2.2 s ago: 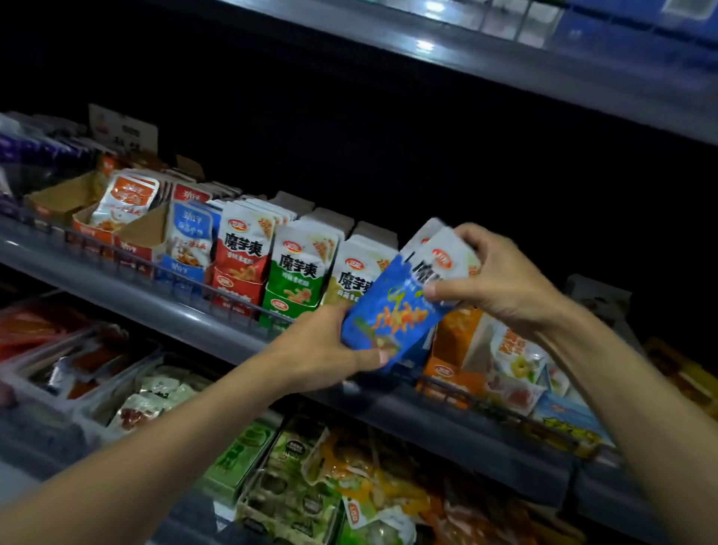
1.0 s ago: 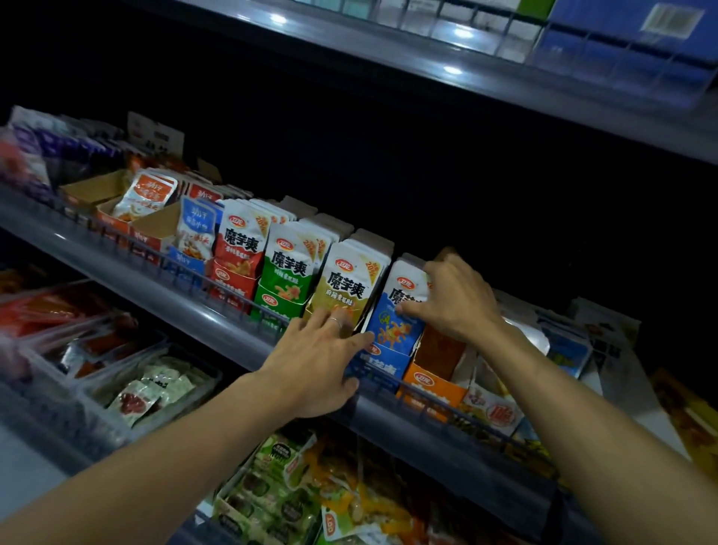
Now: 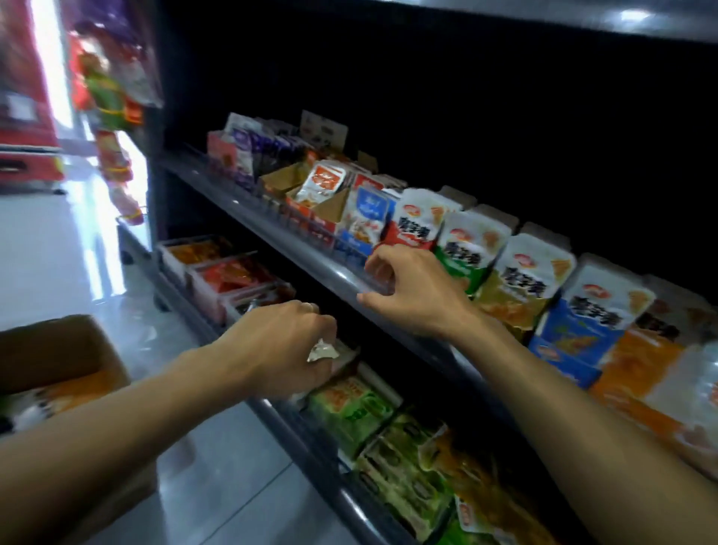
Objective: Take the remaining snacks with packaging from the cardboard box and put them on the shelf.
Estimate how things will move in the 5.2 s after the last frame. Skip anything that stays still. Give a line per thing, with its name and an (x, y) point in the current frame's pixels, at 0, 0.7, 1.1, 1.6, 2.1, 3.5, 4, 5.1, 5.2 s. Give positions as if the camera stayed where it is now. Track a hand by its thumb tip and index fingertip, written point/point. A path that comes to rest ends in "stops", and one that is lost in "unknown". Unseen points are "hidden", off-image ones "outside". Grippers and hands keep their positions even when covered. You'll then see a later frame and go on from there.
olive-gold snack packets: hidden (78, 496) (78, 496) (42, 431) outside outside (101, 339) (275, 213) (294, 218)
blue snack packets: hidden (63, 452) (63, 452) (63, 452) (63, 452) (102, 351) (204, 226) (312, 261) (323, 265)
left hand: (340, 355)/(343, 336) (4, 438)/outside outside outside outside outside (93, 343)/(115, 345) (309, 282)/(308, 265) (314, 286)/(319, 272)
right hand: (354, 290)/(368, 271) (74, 386)/(81, 367) (67, 483)/(67, 466) (60, 435)/(53, 433) (0, 410)/(12, 408) (101, 374)/(92, 374) (196, 267)/(184, 261) (316, 237)/(340, 201) (323, 246)/(343, 209)

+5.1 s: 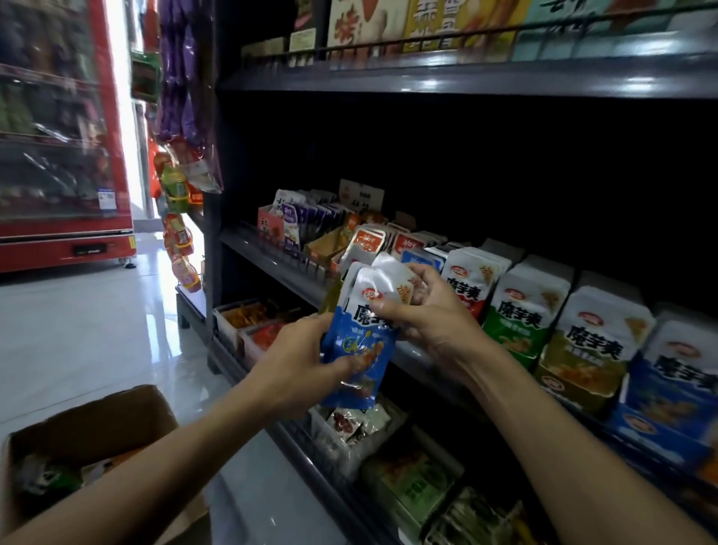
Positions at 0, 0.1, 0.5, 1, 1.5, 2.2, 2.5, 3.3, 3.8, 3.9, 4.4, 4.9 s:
olive-gold snack packets: (332, 294) (351, 298) (466, 411) (598, 460) (604, 381) (611, 381) (652, 369) (623, 324) (608, 319) (606, 319) (598, 336) (599, 348)
blue snack packets: (366, 331) (379, 335) (504, 331) (670, 370) outside (716, 386) outside stops
left hand: (366, 358)/(364, 340) (372, 362)/(376, 346) (483, 387)/(483, 364) (614, 439)/(612, 411) (575, 418)/(564, 408) (584, 424)/(560, 321) (636, 414)/(613, 351) (583, 415)/(577, 356) (571, 417)/(579, 355) stops
right hand: (370, 311)/(390, 273) (379, 321)/(394, 282) (504, 303)/(520, 268) (661, 349)/(677, 301) outside (679, 360)/(708, 318) (668, 344)/(673, 298) (622, 305)/(649, 280) (599, 305)/(628, 284) (597, 309)/(627, 286) (595, 324)/(607, 308) (600, 322)/(603, 322)

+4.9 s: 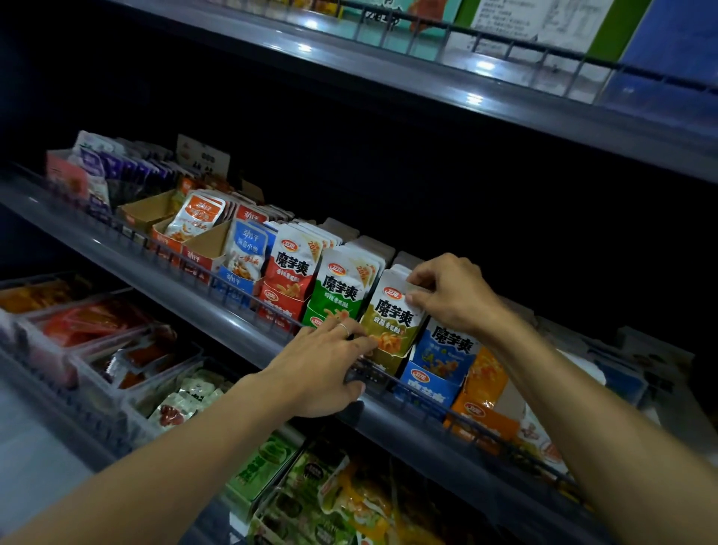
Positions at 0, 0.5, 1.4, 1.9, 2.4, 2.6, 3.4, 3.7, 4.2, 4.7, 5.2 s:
olive-gold snack packets: (394, 315) (399, 301) stops
left hand: (368, 379)/(382, 327) (281, 363)/(285, 340) outside outside outside outside outside outside outside outside outside
right hand: (400, 294)/(401, 293) (306, 297)/(315, 276) outside outside outside outside outside outside outside outside outside

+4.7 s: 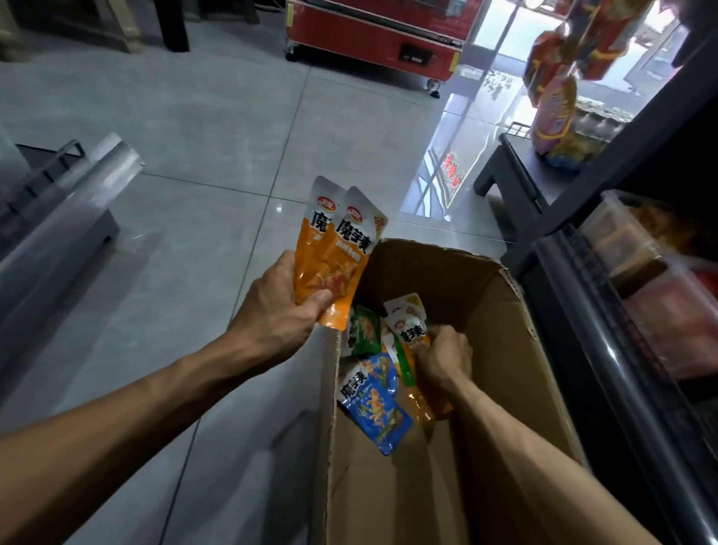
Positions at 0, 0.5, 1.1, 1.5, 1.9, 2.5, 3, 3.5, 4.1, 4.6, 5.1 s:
orange snack packets: (337, 253) (427, 77) hidden hidden hidden hidden hidden hidden hidden hidden hidden
orange snack packets: (415, 343) (489, 293) outside hidden hidden hidden hidden hidden hidden hidden hidden
green snack packet: (401, 354) (475, 250) outside hidden hidden hidden hidden hidden hidden hidden hidden
left hand: (336, 283)/(320, 260) (378, 234)/(359, 216) outside outside unknown
right hand: (416, 339)/(419, 336) (497, 267)/(499, 258) outside unknown

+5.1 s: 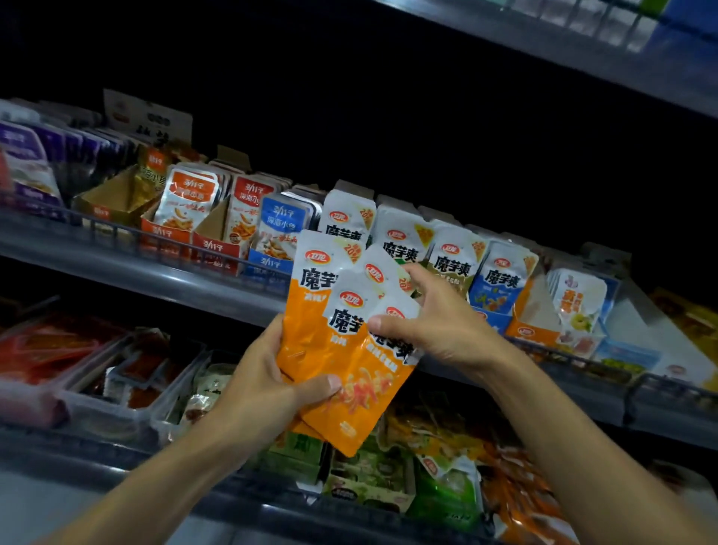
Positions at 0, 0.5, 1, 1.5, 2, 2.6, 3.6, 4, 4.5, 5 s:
orange snack packets: (314, 298) (426, 275) (554, 269) (568, 259) (592, 253) (582, 264) (579, 277) (596, 294) (610, 285) (610, 265)
orange snack packets: (365, 371) (613, 365) outside outside outside (686, 276) outside stops
left hand: (345, 377)/(328, 315) (447, 334)/(407, 292) (514, 296)/(501, 278) (540, 308)/(515, 284) (547, 281)/(534, 271) (525, 280)/(510, 262) (529, 295)/(518, 274) (584, 321)/(573, 298) (567, 329)/(565, 318) (554, 323)/(545, 313)
right hand: (364, 323)/(376, 278) (455, 312)/(479, 255) (569, 259)/(585, 262) (605, 247)/(564, 266) (597, 270)/(588, 262) (552, 250)/(560, 245) (561, 232)/(553, 232) (580, 259)/(573, 237) (611, 274)/(593, 258) (607, 246)/(618, 238)

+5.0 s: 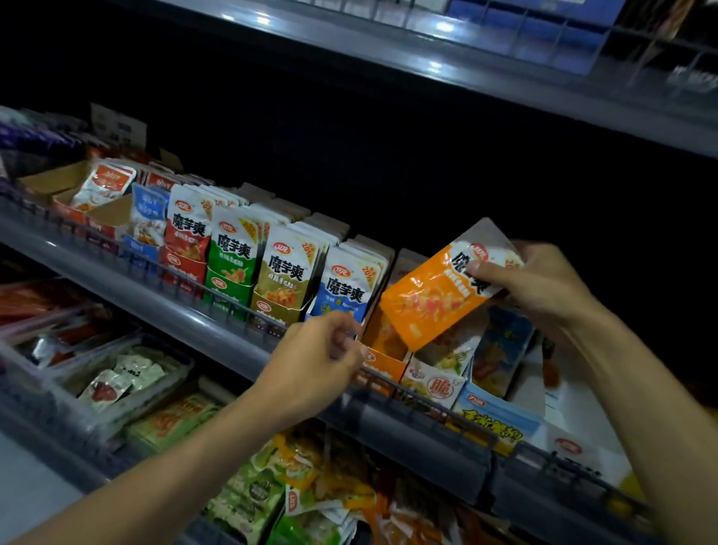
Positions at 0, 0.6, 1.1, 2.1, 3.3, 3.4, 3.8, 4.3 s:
orange snack packets: (449, 285) (399, 312) (397, 310) (329, 318) hidden hidden hidden hidden
left hand: (363, 343)/(364, 331) (367, 373)/(377, 324) (366, 369)/(374, 325) (15, 385)/(19, 364) outside outside outside outside
right hand: (463, 265)/(473, 256) (403, 297)/(413, 284) (400, 306)/(414, 275) (71, 300)/(88, 282) outside outside outside outside

